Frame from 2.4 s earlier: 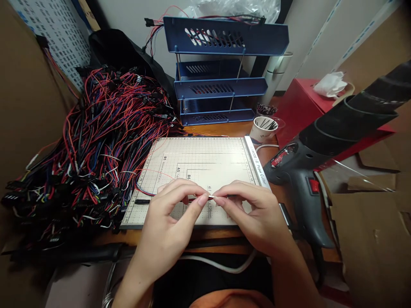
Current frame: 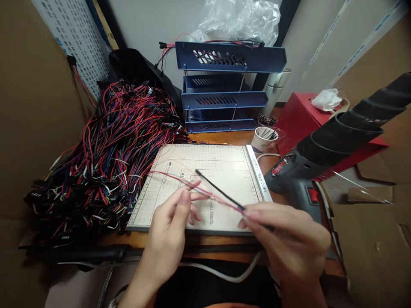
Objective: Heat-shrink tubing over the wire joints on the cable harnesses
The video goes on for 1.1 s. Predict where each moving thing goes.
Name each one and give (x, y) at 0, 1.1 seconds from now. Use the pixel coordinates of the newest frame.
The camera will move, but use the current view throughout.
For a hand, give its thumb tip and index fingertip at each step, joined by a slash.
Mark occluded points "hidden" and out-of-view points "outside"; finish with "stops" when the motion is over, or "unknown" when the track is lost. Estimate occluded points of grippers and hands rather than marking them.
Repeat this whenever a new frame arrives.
right hand: (239, 217)/(240, 218) (197, 239)/(192, 223)

